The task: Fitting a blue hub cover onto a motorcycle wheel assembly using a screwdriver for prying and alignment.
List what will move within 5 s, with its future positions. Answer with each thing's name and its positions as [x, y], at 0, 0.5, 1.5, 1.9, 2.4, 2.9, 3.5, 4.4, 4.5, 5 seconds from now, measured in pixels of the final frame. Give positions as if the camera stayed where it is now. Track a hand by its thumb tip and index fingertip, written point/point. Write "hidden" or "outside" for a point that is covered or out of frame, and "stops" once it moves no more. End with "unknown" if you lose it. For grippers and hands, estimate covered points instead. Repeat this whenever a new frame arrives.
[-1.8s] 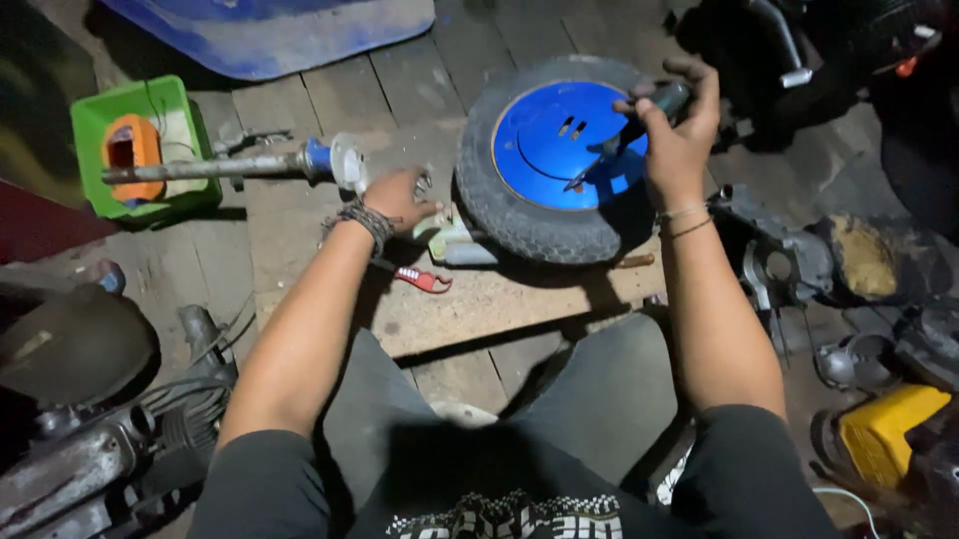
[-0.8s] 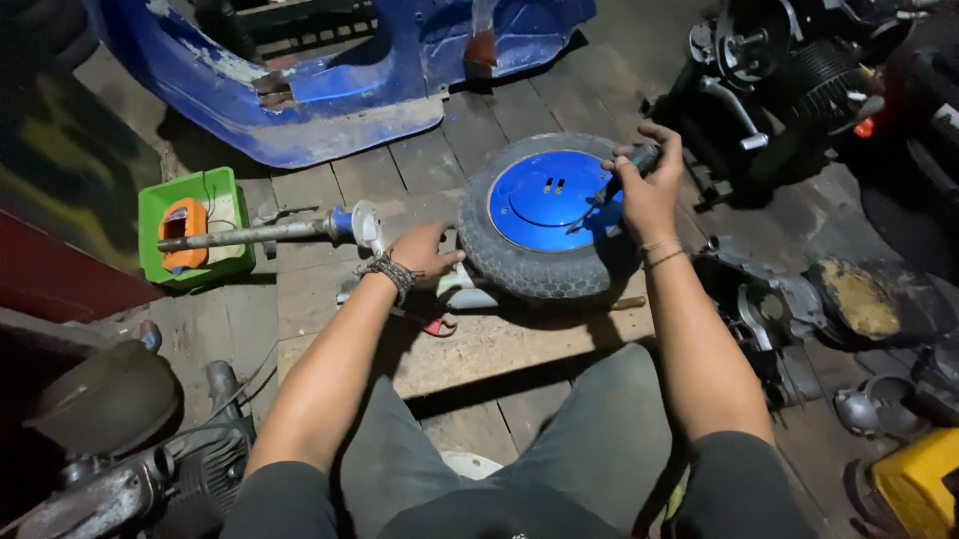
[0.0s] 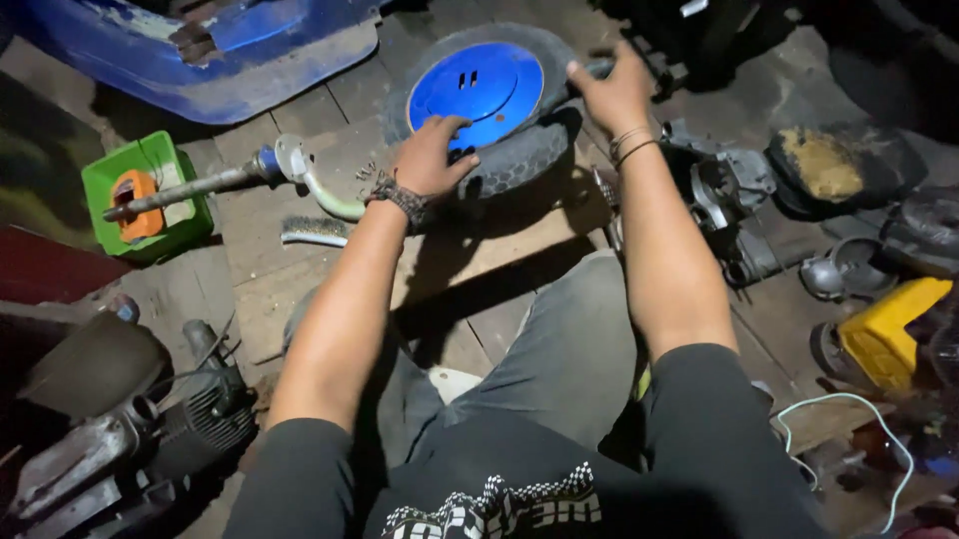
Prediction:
black-handled screwdriver: [581, 78] [601, 86] [545, 86] [553, 87] [559, 88] [553, 96] stops
left hand: [470, 160]/[464, 124] [489, 130]/[481, 93] [387, 129]/[369, 98] [399, 132]/[385, 101] [405, 131]/[391, 100] [418, 130]/[394, 105] [419, 133]/[397, 110] stops
right hand: [574, 70]/[595, 54] [632, 60]/[645, 50] [571, 59]/[579, 37] [575, 62]/[585, 40] [580, 63]/[593, 43] [571, 68]/[587, 49] [569, 62]/[583, 51] [576, 68]/[585, 53] [577, 68]/[583, 50] [572, 62]/[583, 52]

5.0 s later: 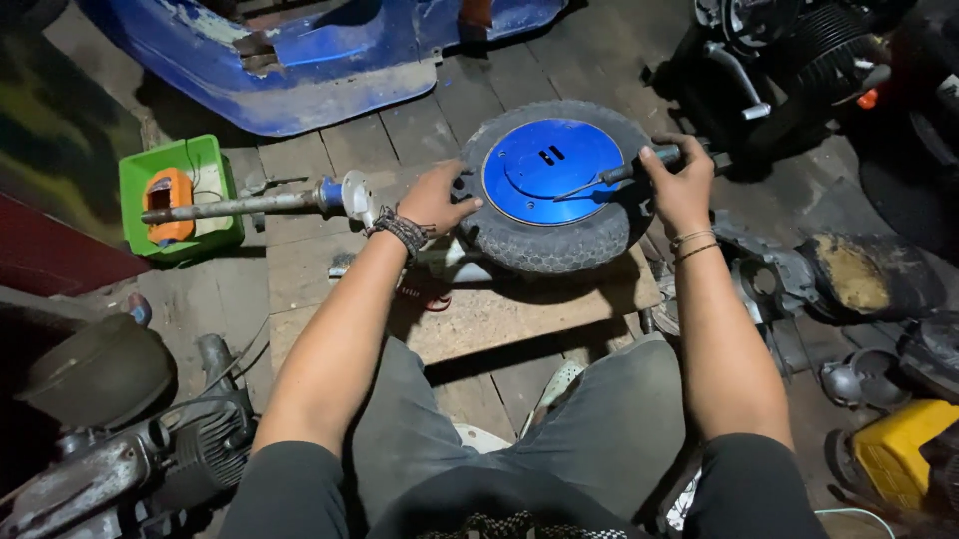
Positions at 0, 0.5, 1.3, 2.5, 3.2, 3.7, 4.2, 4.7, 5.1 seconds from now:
black-handled screwdriver: [619, 174] [618, 175] [621, 175] [664, 181] [674, 172] [656, 183] [653, 184] [649, 185] [724, 231]
left hand: [482, 196]/[463, 165] [483, 198]/[462, 165] [477, 209]/[469, 176] [497, 222]/[499, 188] [488, 233]/[495, 191] [499, 227]/[505, 187] [497, 218]/[501, 178] [498, 215]/[499, 174] [609, 256]/[616, 219]
right hand: [646, 146]/[657, 137] [643, 152]/[656, 141] [649, 155]/[659, 142] [699, 153]/[701, 150] [715, 148]/[716, 143] [692, 155]/[697, 149] [686, 157]/[696, 149] [677, 159]/[687, 151] [771, 231]/[786, 227]

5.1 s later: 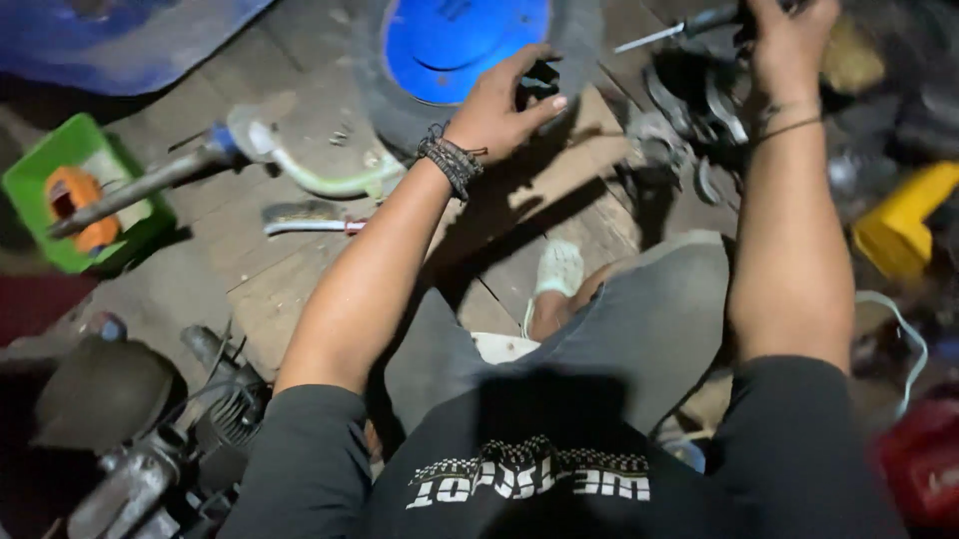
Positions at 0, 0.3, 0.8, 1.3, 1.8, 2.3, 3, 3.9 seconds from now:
blue hub cover: [462, 36] [462, 36] [462, 36] [462, 36] [462, 36] [462, 36] [461, 10] [461, 13]
scooter wheel with black tire: [474, 60] [474, 60] [474, 60] [474, 60] [474, 60] [474, 60] [473, 27] [474, 31]
black-handled screwdriver: [698, 22] [756, 69] [665, 243] [651, 254] hidden hidden hidden hidden
small curved metal brake shoe: [707, 183] [707, 183] [707, 183] [707, 183] [707, 183] [697, 139] [546, 26] outside
left hand: [555, 105]/[553, 53] [610, 154]/[611, 109] [641, 188]/[629, 160] [654, 161]/[648, 136] [640, 160]/[629, 140] [622, 105]/[625, 68] [465, 84]/[472, 47] [437, 81]/[437, 62]
right hand: [757, 2]/outside [814, 76]/[846, 68] [688, 242]/[687, 242] [667, 237]/[677, 229] [674, 203]/[681, 202] [689, 140]/[697, 143] [546, 30]/[555, 15] [554, 8]/outside

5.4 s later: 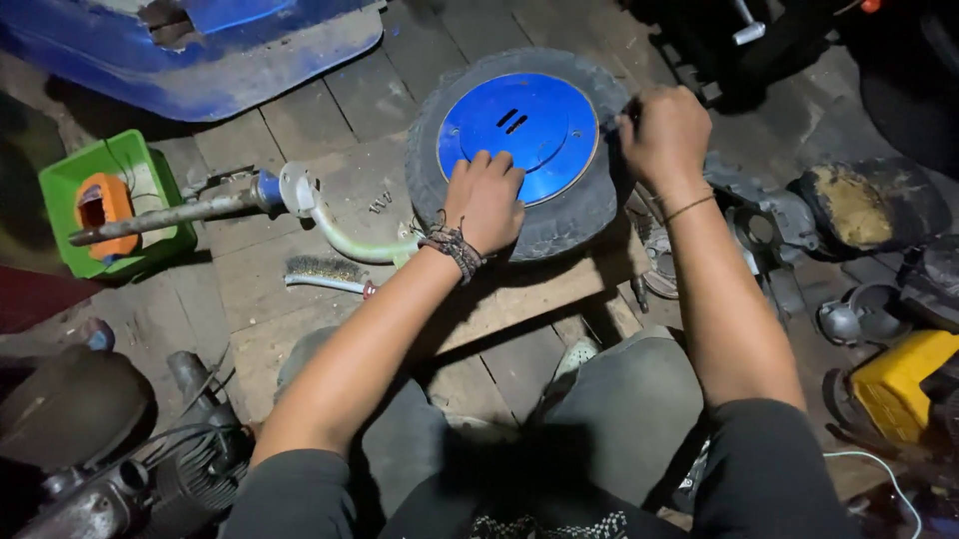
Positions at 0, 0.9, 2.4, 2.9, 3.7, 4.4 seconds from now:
small curved metal brake shoe: [620, 120] [590, 154] [607, 158] [630, 144] [574, 161] [591, 150]
right hand: [628, 122]/[639, 117] [578, 162]/[601, 145] [594, 170]/[597, 152] [629, 151]/[639, 136] [576, 164]/[585, 143] [594, 158]/[597, 133]

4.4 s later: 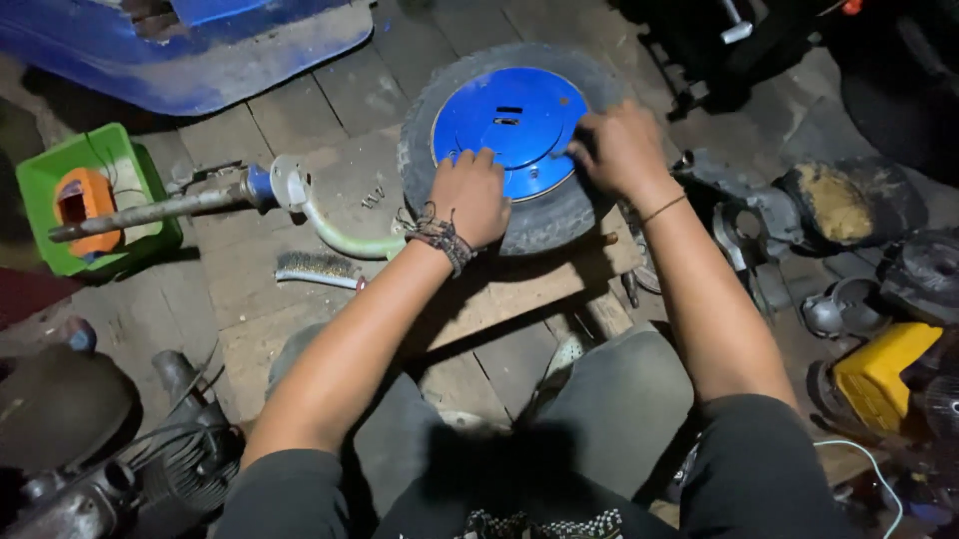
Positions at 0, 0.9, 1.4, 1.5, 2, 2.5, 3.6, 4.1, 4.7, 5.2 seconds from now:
small curved metal brake shoe: [575, 144] [569, 157] [578, 143] [572, 153] [564, 161] [605, 133] [590, 154] [581, 149] [589, 131] [576, 143]
left hand: [500, 197]/[492, 178] [509, 202]/[500, 172] [497, 202]/[492, 174] [498, 202]/[492, 176] [494, 202]/[492, 175] [493, 205]/[491, 174] [518, 206]/[509, 179] stops
right hand: [578, 151]/[581, 127] [563, 167]/[570, 157] [584, 146]/[590, 130] [573, 158]/[582, 147] [565, 164]/[580, 156] [608, 131]/[630, 133] [584, 163]/[592, 147] [574, 155]/[584, 132] [588, 136]/[601, 129] [583, 144]/[592, 129]

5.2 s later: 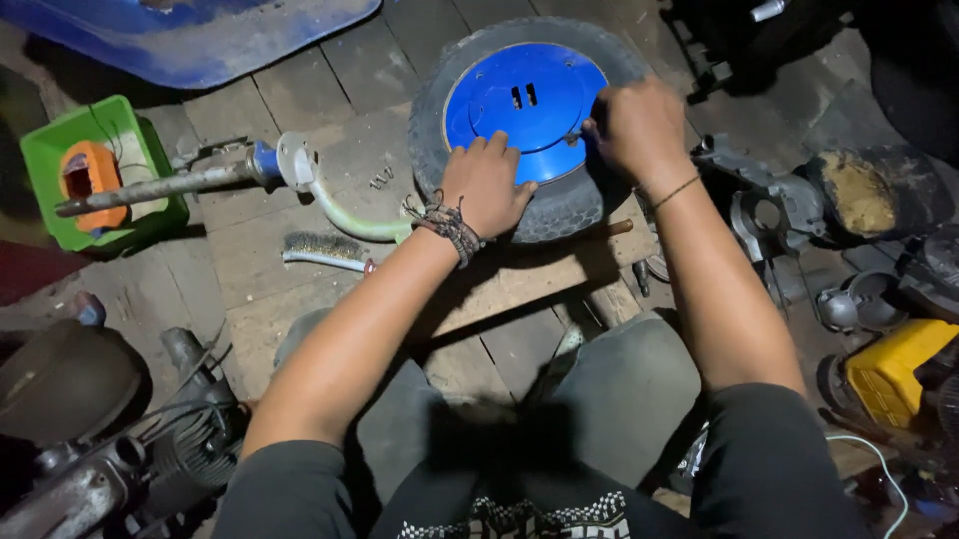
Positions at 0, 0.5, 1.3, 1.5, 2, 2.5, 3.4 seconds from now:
small curved metal brake shoe: [592, 123] [600, 119] [571, 149] [612, 107] [592, 124] [614, 116] [651, 96]
right hand: [599, 124]/[608, 108] [598, 118]/[613, 115] [569, 154]/[581, 148] [609, 115]/[634, 106] [588, 124]/[605, 117] [610, 113]/[639, 116] [657, 98]/[672, 91]

